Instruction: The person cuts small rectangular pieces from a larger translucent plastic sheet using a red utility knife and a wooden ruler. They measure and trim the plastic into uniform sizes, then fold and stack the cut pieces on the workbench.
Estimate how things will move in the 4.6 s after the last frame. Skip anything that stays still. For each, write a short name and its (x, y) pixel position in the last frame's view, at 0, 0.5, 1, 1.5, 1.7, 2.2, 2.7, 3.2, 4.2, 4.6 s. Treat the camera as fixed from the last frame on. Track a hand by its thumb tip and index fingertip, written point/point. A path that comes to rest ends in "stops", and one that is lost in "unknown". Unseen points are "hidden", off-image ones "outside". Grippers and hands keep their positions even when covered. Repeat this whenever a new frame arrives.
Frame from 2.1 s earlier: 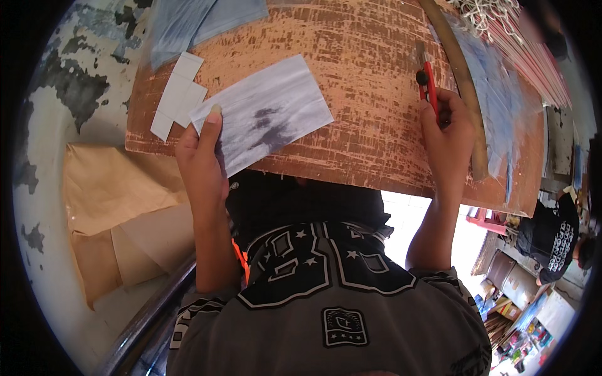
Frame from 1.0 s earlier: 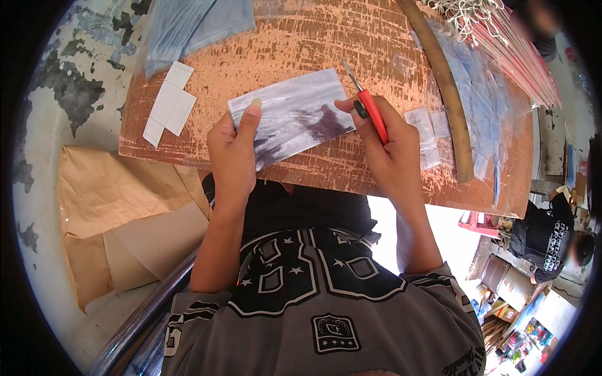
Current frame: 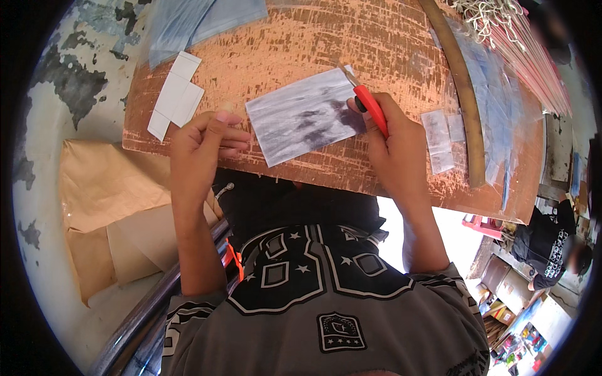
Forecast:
red utility knife: (367, 102) (374, 100) (399, 105) (365, 156) (359, 153) (359, 152) (358, 152) (360, 157) (360, 155) (364, 162)
left hand: (221, 108)/(239, 121) (313, 119)/(323, 101) (319, 124)/(333, 104) (320, 124)/(341, 100) (320, 125)/(343, 101) stops
right hand: (365, 122)/(364, 104) (367, 115)/(365, 103) (378, 112)/(379, 98) (371, 181)/(369, 139) (366, 179)/(360, 138) (366, 176)/(359, 137) (368, 178)/(361, 136) (367, 183)/(361, 141) (372, 182)/(362, 137) (373, 192)/(365, 146)

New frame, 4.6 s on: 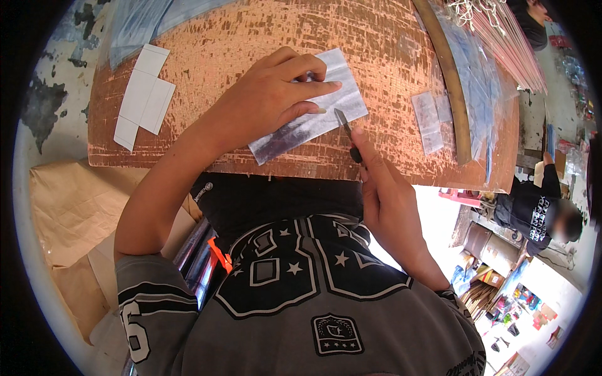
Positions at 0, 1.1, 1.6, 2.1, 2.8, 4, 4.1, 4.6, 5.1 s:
red utility knife: (358, 149) (360, 163) (407, 160) (390, 89) (377, 81) (392, 72) (392, 71) (394, 68) (425, 64)
right hand: (370, 178)/(360, 132) (371, 196)/(363, 150) (409, 180)/(410, 147) (414, 92)/(402, 78) (401, 80)/(387, 67) (411, 72)/(399, 58) (411, 71)/(398, 57) (412, 68)/(397, 54) (443, 69)/(433, 52)

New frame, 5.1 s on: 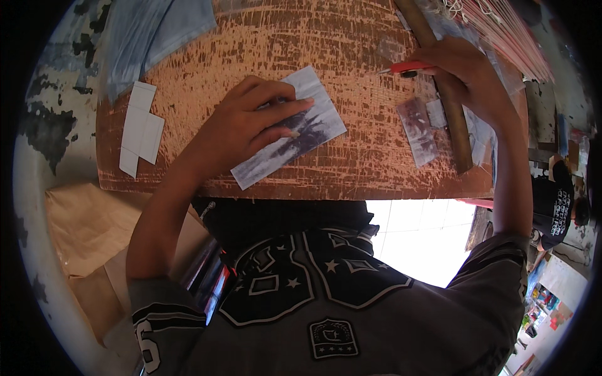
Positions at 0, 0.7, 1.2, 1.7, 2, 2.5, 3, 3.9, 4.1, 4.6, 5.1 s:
red utility knife: (410, 68) (484, 108) (480, 109) (480, 135) (483, 160) (411, 191) (302, 201) (297, 195) (300, 196) (304, 202) (306, 205)
left hand: (286, 137)/(308, 106) (281, 122)/(308, 103) (278, 117)/(307, 101) (281, 111)/(312, 110) (286, 113)/(314, 110) (290, 116)/(314, 108) stops
right hand: (431, 71)/(416, 54) (484, 127)/(475, 117) (477, 121)/(476, 106) (461, 166)/(482, 138) (452, 226)/(495, 142) (415, 222)/(419, 199) (303, 207)/(292, 188) (303, 200)/(286, 182) (306, 202)/(289, 185) (310, 211)/(293, 193) (312, 213)/(296, 197)

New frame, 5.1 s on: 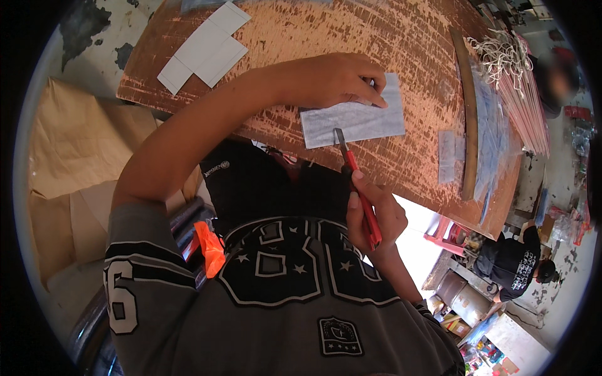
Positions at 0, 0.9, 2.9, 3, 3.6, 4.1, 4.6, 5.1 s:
red utility knife: (358, 183) (355, 194) (369, 108) (369, 108) (372, 106) (377, 104) (372, 103) (370, 103)
left hand: (362, 105)/(386, 108) (361, 105)/(387, 109) (365, 100)/(392, 79) stops
right hand: (355, 194)/(358, 171) (353, 208)/(354, 188) (381, 118)/(367, 98) (381, 118)/(367, 98) (383, 115)/(369, 96) (390, 112)/(376, 95) (384, 112)/(370, 93) (383, 110)/(366, 93)

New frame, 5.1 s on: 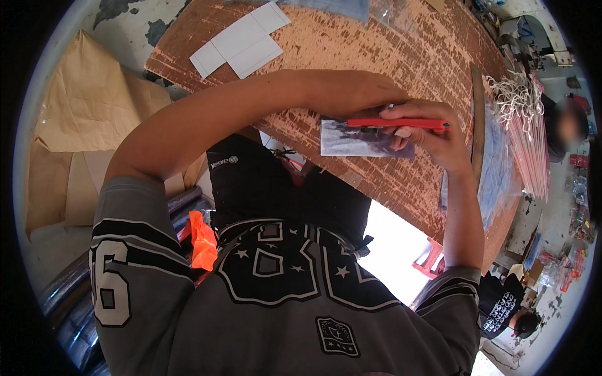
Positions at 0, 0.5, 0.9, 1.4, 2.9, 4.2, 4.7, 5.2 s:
red utility knife: (387, 123) (387, 123) (393, 122) (399, 123) (411, 124) (469, 206) (510, 206) (487, 196)
left hand: (383, 117)/(406, 103) (381, 117)/(405, 105) (377, 117)/(405, 104) (377, 116)/(403, 106) (377, 120)/(395, 113) (375, 121)/(388, 119) (364, 114)/(375, 114) (371, 136)/(382, 119)
right hand: (398, 131)/(385, 113) (398, 134)/(388, 115) (402, 134)/(391, 114) (407, 133)/(397, 114) (419, 134)/(409, 115) (477, 218)/(468, 185) (501, 201)/(508, 189) (469, 205)/(486, 187)

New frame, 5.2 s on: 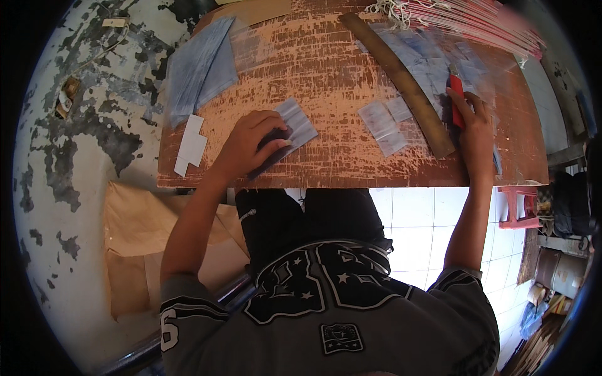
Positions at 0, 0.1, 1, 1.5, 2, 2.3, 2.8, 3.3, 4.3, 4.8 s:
clear plastic piece: hidden hidden hidden hidden hidden hidden (270, 130) (255, 84) (264, 34) (247, 16)
left hand: (284, 146)/(284, 128) (287, 151)/(283, 129) (283, 150)/(282, 132) (272, 138)/(273, 134) (269, 134)/(274, 132) (272, 129)/(272, 127) (266, 114)/(266, 116) (221, 81)/(227, 85) (286, 55)/(286, 52) (259, 89)/(276, 82)
right hand: (459, 124)/(452, 92) (457, 127)/(450, 92) (462, 122)/(453, 94) (469, 115)/(459, 92) (490, 117)/(488, 97) (499, 118)/(501, 99) (503, 120)/(508, 101) (503, 122)/(509, 104) (501, 123)/(509, 108) (421, 139)/(437, 113)

